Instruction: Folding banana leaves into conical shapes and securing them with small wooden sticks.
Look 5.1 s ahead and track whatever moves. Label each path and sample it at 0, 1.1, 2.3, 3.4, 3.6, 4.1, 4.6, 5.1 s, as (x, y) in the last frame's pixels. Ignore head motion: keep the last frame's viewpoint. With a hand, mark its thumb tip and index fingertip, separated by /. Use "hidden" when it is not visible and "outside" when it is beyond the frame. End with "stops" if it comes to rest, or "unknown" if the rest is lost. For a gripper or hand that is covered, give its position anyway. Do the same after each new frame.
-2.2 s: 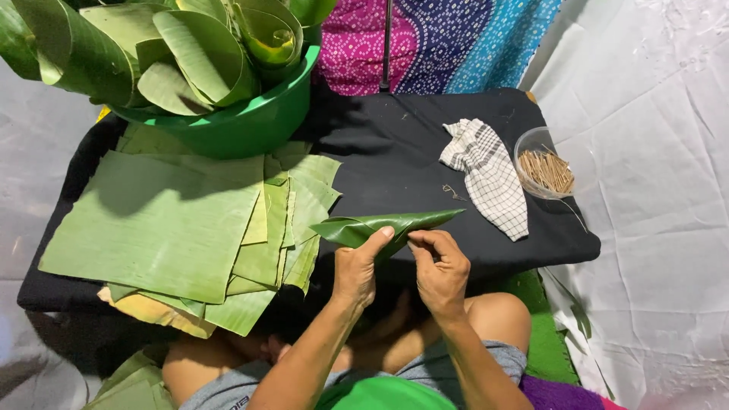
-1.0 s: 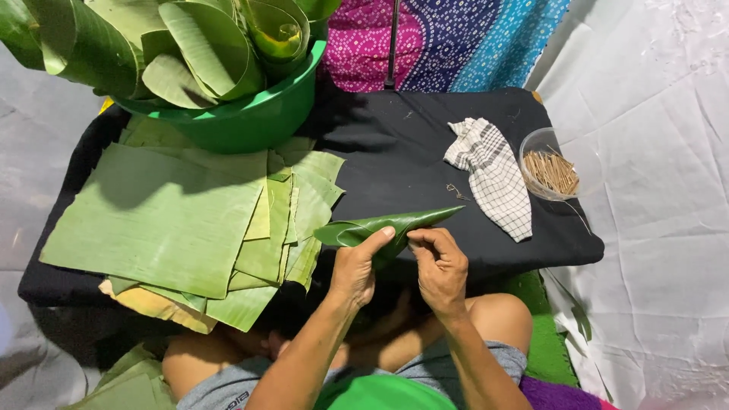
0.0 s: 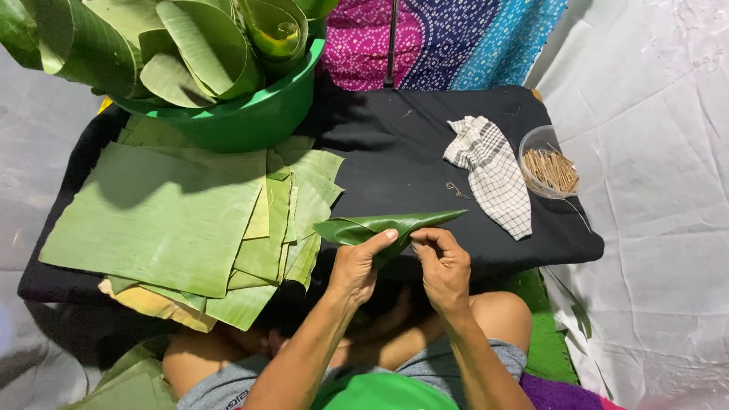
banana leaf cone: (380, 228) (378, 232) (369, 227) (372, 212) (373, 216) stops
small wooden stick: (410, 238) (404, 240) (390, 234) (389, 236) (387, 244) hidden hidden hidden
left hand: (396, 239)/(384, 223) (393, 244)/(381, 226) (382, 245)/(374, 224) (385, 242)/(371, 215) (390, 254)/(372, 222) (394, 267)/(370, 229) stops
right hand: (412, 243)/(409, 238) (405, 244)/(404, 240) (423, 241)/(439, 218) (391, 263)/(413, 219) (401, 255)/(405, 230) (403, 250)/(401, 242) stops

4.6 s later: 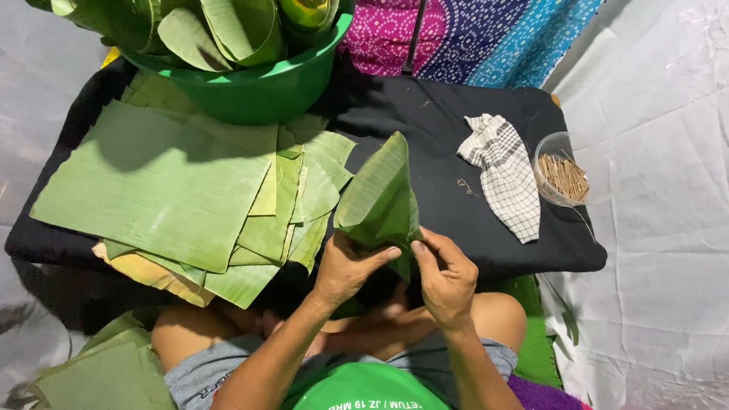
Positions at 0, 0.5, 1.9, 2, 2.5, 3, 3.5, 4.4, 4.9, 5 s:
banana leaf cone: (384, 207) (382, 207) (372, 213) (372, 213) (372, 213) (375, 219) (389, 219) (381, 226) stops
left hand: (401, 257)/(382, 219) (399, 256)/(383, 221) (336, 217)/(372, 203) (332, 215)/(370, 203) (322, 209)/(366, 194) (338, 207)/(378, 207) (363, 222)/(374, 206) (376, 230)/(382, 227) (385, 251)/(380, 232) (386, 251)/(382, 232)
right hand: (416, 242)/(415, 232) (414, 243)/(412, 233) (413, 246)/(412, 223) (412, 247)/(410, 223) (406, 253)/(408, 227) (407, 254)/(407, 230) (394, 254)/(416, 224) (400, 273)/(400, 241) (394, 285)/(393, 264) (395, 284)/(392, 264)

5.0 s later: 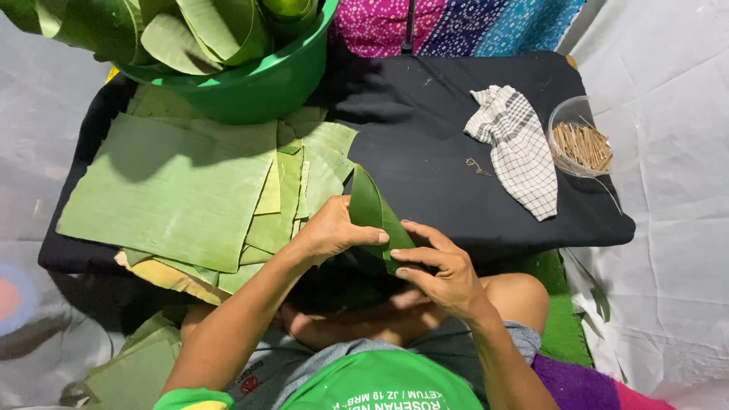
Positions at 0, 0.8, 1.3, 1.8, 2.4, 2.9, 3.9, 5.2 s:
banana leaf cone: (377, 219) (405, 236) (416, 235) (423, 227) (447, 199) (396, 194) (374, 224) (384, 224)
small wooden stick: hidden hidden hidden hidden hidden (446, 205) (397, 237) (404, 237)
left hand: (387, 241)/(382, 222) (402, 243)/(399, 236) (412, 243)/(408, 231) (421, 235)/(418, 223) (456, 209)/(439, 184) (416, 211)/(396, 188) (391, 244)/(384, 227) (395, 239)/(378, 215)
right hand: (399, 274)/(394, 254) (587, 158)/(584, 149) (565, 151)/(569, 146) (571, 143)/(571, 146) (564, 144)/(562, 137) (454, 217)/(447, 206) (404, 235)/(402, 234) (407, 241)/(422, 252)

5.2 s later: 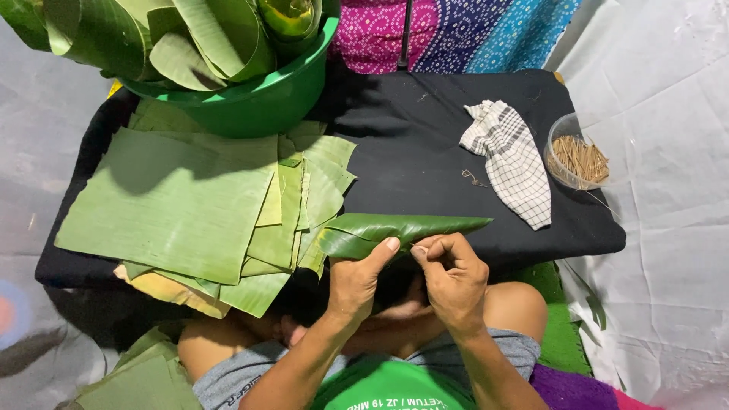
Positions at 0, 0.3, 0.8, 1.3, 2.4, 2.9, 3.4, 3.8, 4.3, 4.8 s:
banana leaf cone: (390, 233) (381, 226) (395, 196) (390, 199) (416, 237) (401, 255) (379, 258) (417, 251) (359, 199) (356, 226)
small wooden stick: hidden hidden hidden hidden hidden hidden hidden hidden (379, 237) (392, 250)
small wooden stick: (410, 246) (392, 231) (412, 225) (402, 226) hidden hidden hidden hidden (384, 213) (380, 230)
left hand: (400, 248)/(383, 225) (387, 240)/(368, 211) (363, 205)/(329, 169) (387, 225)/(375, 195) (388, 259)/(378, 215) (378, 256)/(372, 218) (377, 258)/(367, 219) (384, 257)/(375, 216) (378, 231)/(358, 210) (353, 225)/(327, 193)
right hand: (413, 250)/(428, 261) (422, 244)/(434, 236) (407, 253)/(410, 220) (392, 258)/(393, 229) (410, 260)/(410, 242) (406, 276)/(407, 230) (399, 255)/(402, 228) (409, 254)/(413, 239) (397, 253)/(403, 227) (408, 249)/(412, 232)

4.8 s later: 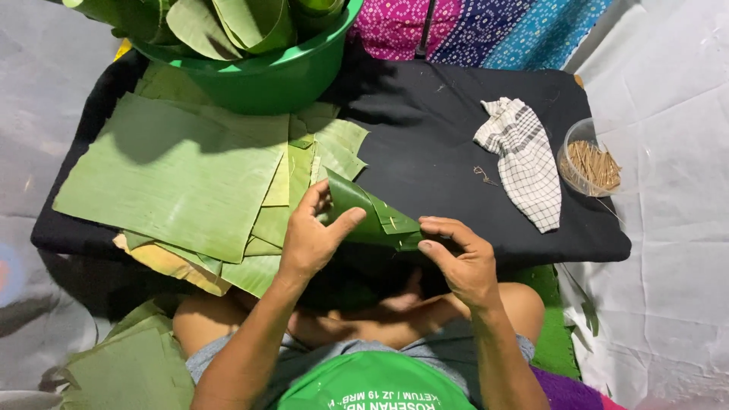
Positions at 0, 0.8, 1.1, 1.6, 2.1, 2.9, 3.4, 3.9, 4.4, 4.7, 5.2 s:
banana leaf cone: (367, 216) (382, 219) (383, 220) (384, 222) (383, 224) (381, 227) (379, 230) stops
small wooden stick: (401, 244) (409, 234) (412, 230) (418, 231) (414, 232) (414, 236) (413, 238) (415, 241) (418, 246) stops
small wooden stick: (391, 222) (394, 216) (398, 220) (393, 219) (393, 223) (393, 227) (392, 231) (388, 231) (393, 239) stops
left hand: (364, 216)/(339, 181) (392, 231)/(377, 215) (398, 233)/(382, 215) (390, 233)/(375, 217) (395, 235)/(378, 218) (397, 239)/(378, 218) (399, 244)/(378, 222) (393, 246)/(372, 223) stops
right hand: (417, 243)/(422, 227) (416, 239)/(423, 234) (410, 233)/(415, 231) (417, 232)/(420, 233) (415, 233)/(416, 235) (420, 238)/(416, 239) (420, 241)/(416, 241) (422, 237)/(421, 259) (421, 242)/(421, 270) stops

